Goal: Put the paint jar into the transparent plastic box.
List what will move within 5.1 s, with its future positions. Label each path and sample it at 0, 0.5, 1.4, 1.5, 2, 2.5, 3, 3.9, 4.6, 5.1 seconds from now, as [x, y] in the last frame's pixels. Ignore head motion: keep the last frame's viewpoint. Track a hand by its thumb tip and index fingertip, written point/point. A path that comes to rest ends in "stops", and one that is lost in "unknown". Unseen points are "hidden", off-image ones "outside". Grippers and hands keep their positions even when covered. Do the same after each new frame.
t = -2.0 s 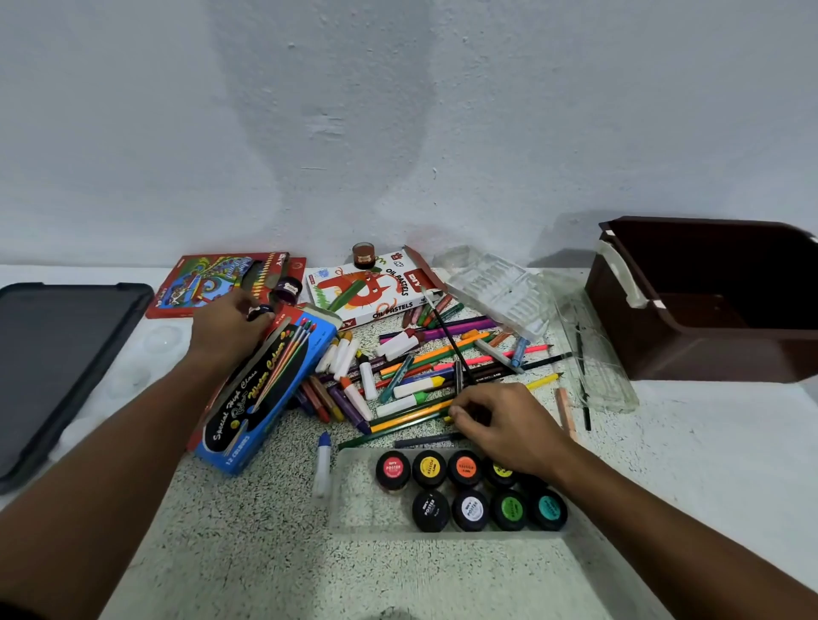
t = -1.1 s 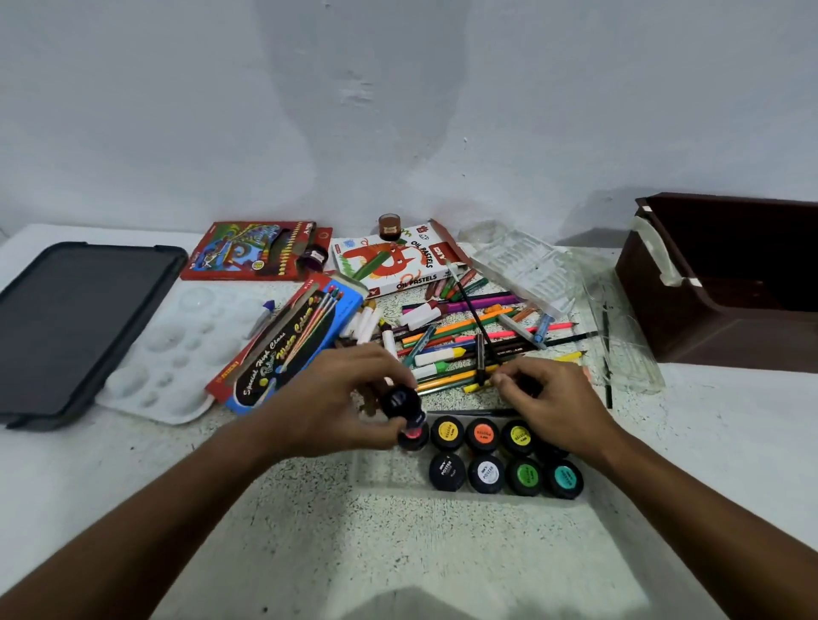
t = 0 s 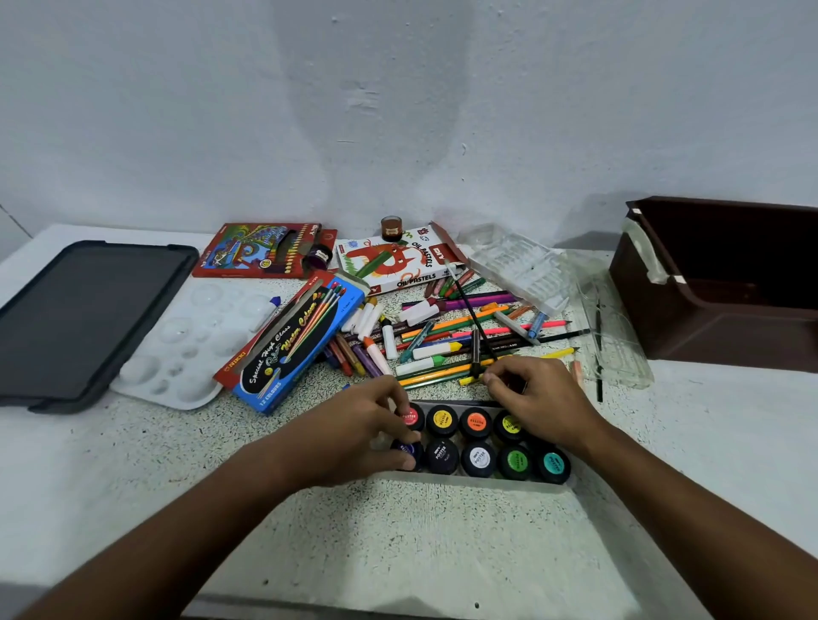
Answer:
purple paint jar: [317, 257] [317, 257] [318, 253] [318, 253] [321, 256] [334, 261] [375, 408] stops
brown paint jar: [391, 229] [391, 229] [391, 229] [391, 229] [391, 228] [464, 309] [485, 359] [486, 365] [408, 392] [371, 438]
left hand: [419, 462]/[426, 438] [412, 438]/[424, 406] [318, 252]/[309, 233] [324, 253]/[313, 230] [331, 262]/[323, 250] [345, 273]/[343, 246] [383, 429]/[390, 393] [375, 437]/[381, 407] [354, 506]/[366, 387] [347, 493]/[343, 394]
right hand: [488, 377]/[482, 381] [486, 378]/[480, 381] [425, 258]/[425, 239] [415, 244]/[414, 224] [389, 235]/[393, 224] [452, 327]/[444, 287] [473, 371]/[468, 342] [482, 375]/[476, 346] [392, 412]/[389, 368] [366, 456]/[350, 404]

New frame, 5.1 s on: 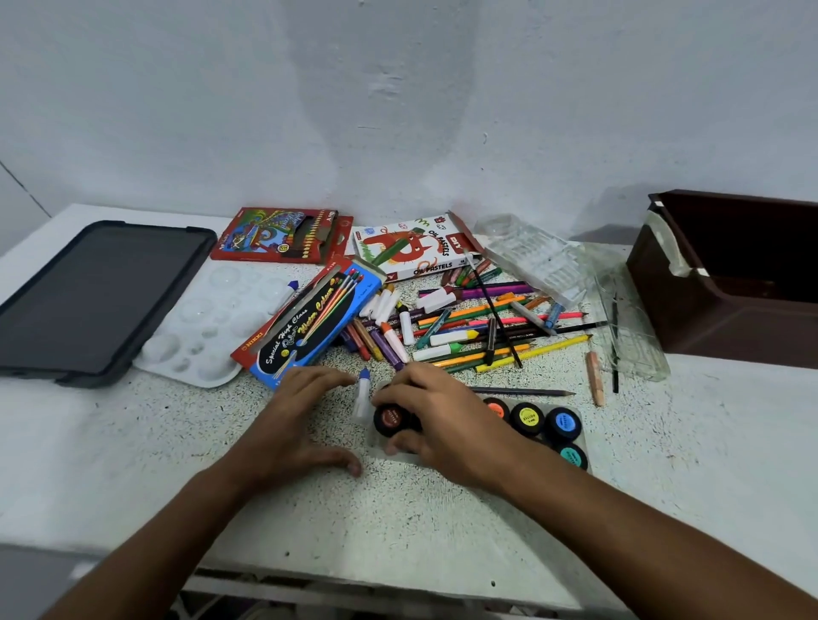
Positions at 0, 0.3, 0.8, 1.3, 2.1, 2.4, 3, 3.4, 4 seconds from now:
clear paint box lid: [628, 317] [628, 317] [628, 317] [628, 317] [604, 295] [604, 291] [466, 418] stops
left hand: [367, 472]/[362, 377] [366, 471]/[364, 380] [415, 434]/[425, 380] [421, 436]/[431, 390] [391, 392]/[398, 354] [379, 353]/[382, 333] [372, 375]/[384, 347] [379, 401]/[385, 372] [391, 406]/[374, 380]
right hand: [386, 437]/[370, 386] [379, 456]/[370, 401] [463, 434]/[460, 372] [466, 428]/[456, 372] [588, 336]/[617, 325] [599, 330]/[643, 271] [539, 468]/[508, 367] [540, 472]/[510, 387] [558, 408]/[569, 396]

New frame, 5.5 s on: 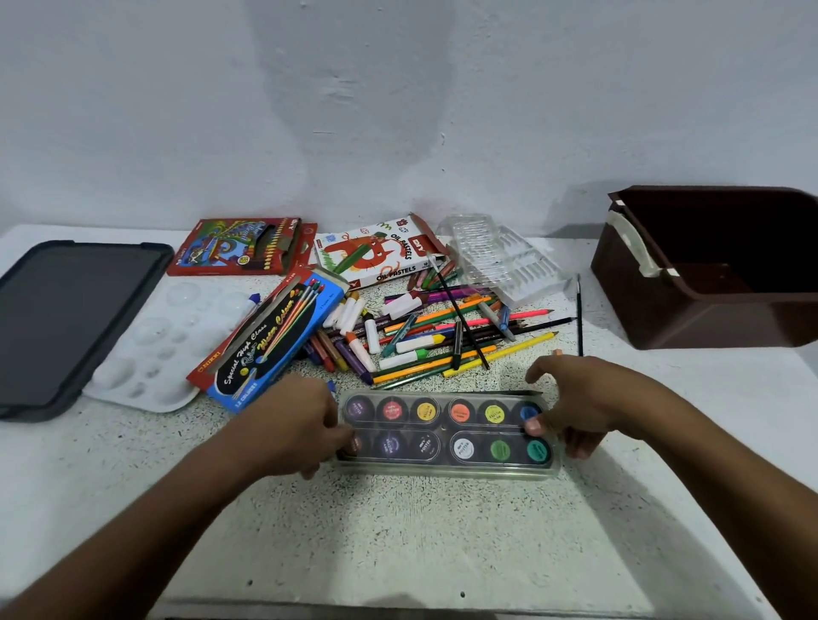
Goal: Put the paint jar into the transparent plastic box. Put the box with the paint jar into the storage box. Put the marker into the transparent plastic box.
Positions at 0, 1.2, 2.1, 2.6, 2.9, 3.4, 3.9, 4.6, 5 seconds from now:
indigo-label paint jar: [390, 445] [396, 431] [717, 294] hidden hidden hidden hidden hidden hidden
clear plastic box of paint jars: [445, 438] [450, 419] [758, 279] [726, 299] [724, 304] [730, 299] stops
clear paint box lid: [445, 428] [452, 410] [763, 272] [729, 295] stops
blue watercolour pencil box: [271, 337] [271, 337] [271, 337] [271, 337] [271, 337] [271, 337] [281, 325] [233, 304] [216, 298]
clear slotted marker tray: [479, 252] [479, 252] [479, 252] [479, 252] [479, 252] [479, 252] [483, 249] [485, 248] [401, 280]
left hand: [355, 424]/[334, 453] [397, 467]/[399, 362] [715, 292]/[688, 259] [653, 289]/[641, 287] [654, 294]/[644, 293] [492, 247]/[487, 245] [333, 346]/[297, 286] [258, 305]/[218, 258] [235, 286]/[232, 279]
right hand: [526, 428]/[524, 377] [500, 461]/[469, 358] [798, 290]/[770, 243] [771, 316]/[726, 289] [762, 307]/[728, 294] [668, 241]/[663, 230] [484, 261]/[496, 255] [476, 276]/[495, 279] [420, 332]/[426, 315]

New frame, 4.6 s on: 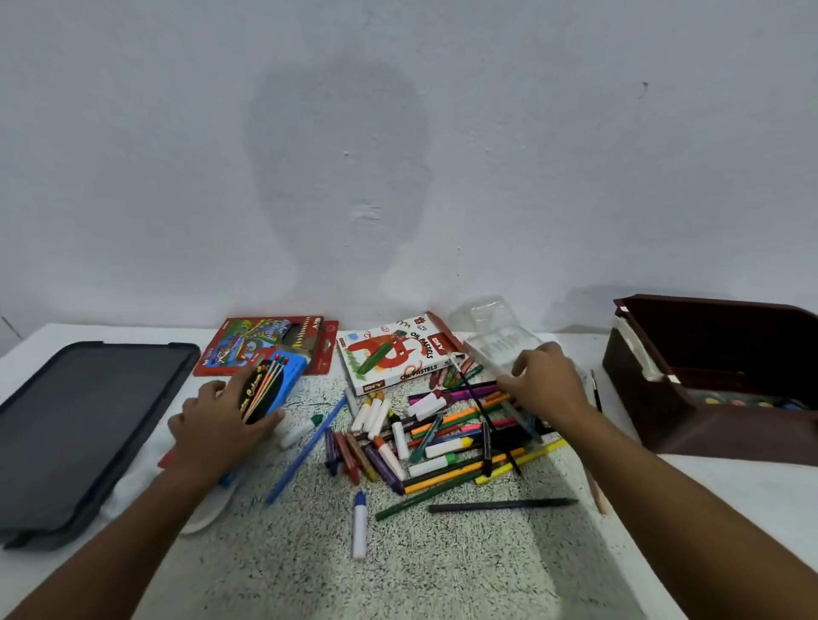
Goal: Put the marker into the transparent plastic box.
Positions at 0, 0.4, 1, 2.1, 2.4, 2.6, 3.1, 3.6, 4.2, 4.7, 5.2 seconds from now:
blue watercolour pencil box: [253, 403] [244, 403] [225, 422] stops
clear slotted marker tray: [501, 345] [428, 382] [269, 494] [302, 559] [323, 566] [321, 568] [317, 566] [309, 566] stops
white marker with blue tip: [359, 525] [359, 525] [359, 525] [425, 478] [413, 517] [408, 529] [401, 534] [398, 545] [400, 553] [400, 552] [393, 542]
left hand: [285, 408]/[249, 361] [277, 398]/[269, 387] [191, 489]/[207, 479] [227, 533]/[238, 521] [256, 554]/[258, 525] outside/[282, 539] outside/[283, 537] outside/[279, 529] stops
right hand: [497, 376]/[516, 377] [455, 440]/[458, 421] [370, 507]/[377, 476] [412, 520]/[419, 462] [400, 563]/[405, 494] [400, 573]/[395, 504] [401, 578]/[392, 512] [390, 568]/[380, 519] [408, 562]/[388, 554] [396, 567]/[386, 566] [394, 512]/[380, 499]

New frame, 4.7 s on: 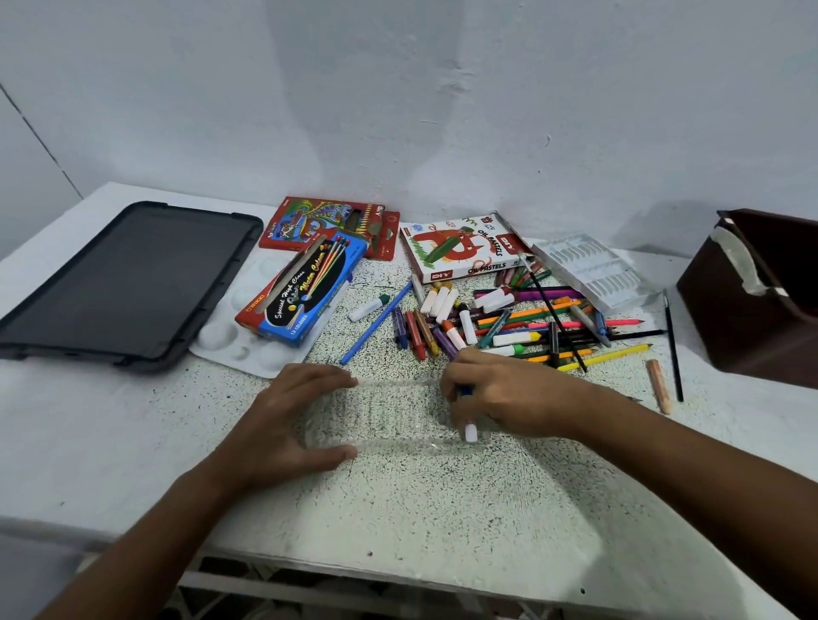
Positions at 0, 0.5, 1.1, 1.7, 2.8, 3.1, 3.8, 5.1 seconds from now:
white marker with blue tip: [469, 418] [464, 405] [463, 393] [458, 395] [462, 405] stops
white marker with green tip: [502, 352] [502, 352] [502, 352] [502, 352] [495, 354] [500, 359] [451, 412] [456, 411]
left hand: [357, 454]/[360, 383] [357, 452]/[355, 381] [358, 449]/[357, 381] [357, 451]/[356, 383] [354, 447]/[352, 374] [353, 446]/[353, 374] [351, 445]/[351, 376] [344, 449]/[351, 367]
right hand: [465, 429]/[456, 427] [469, 383]/[455, 370] [450, 407]/[455, 364] [453, 406]/[446, 357] [514, 357]/[497, 342] [517, 361]/[500, 349] [452, 402]/[435, 400] [525, 342]/[515, 319]

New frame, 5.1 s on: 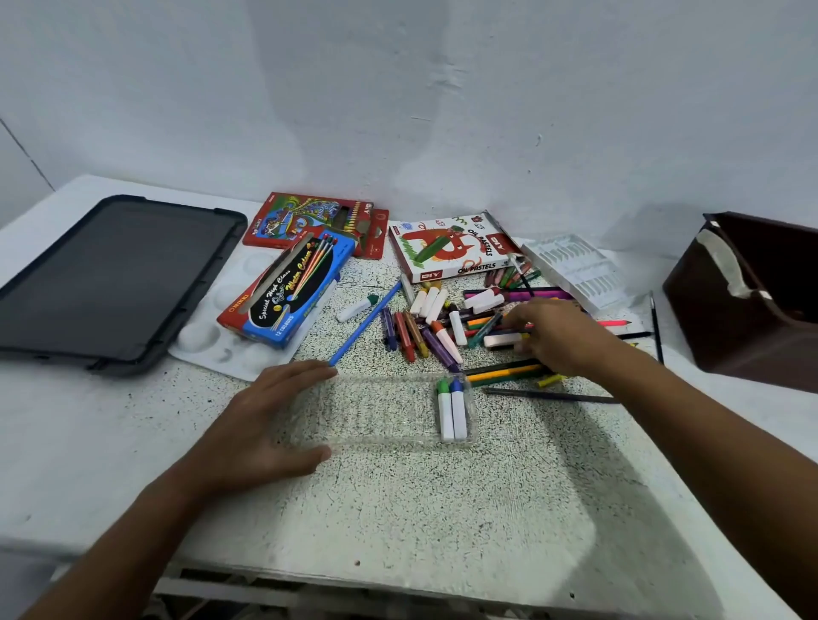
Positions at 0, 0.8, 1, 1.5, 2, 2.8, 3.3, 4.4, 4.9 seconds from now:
white marker with yellow tip: [505, 340] [440, 406] [437, 417] stops
white marker with black tip: [456, 325] [456, 325] [456, 325] [456, 325] [457, 326] [427, 365] [425, 405] stops
white marker with orange tip: [446, 341] [446, 341] [446, 341] [446, 341] [446, 341] [446, 341] [446, 341] [445, 343] [440, 322]
right hand: [515, 344]/[505, 320] [462, 394]/[436, 388] [453, 418]/[425, 410] [450, 413]/[428, 404] [457, 310]/[463, 301] [422, 341]/[421, 331] [414, 382]/[413, 349] [435, 327]/[445, 315] [438, 305]/[431, 289]

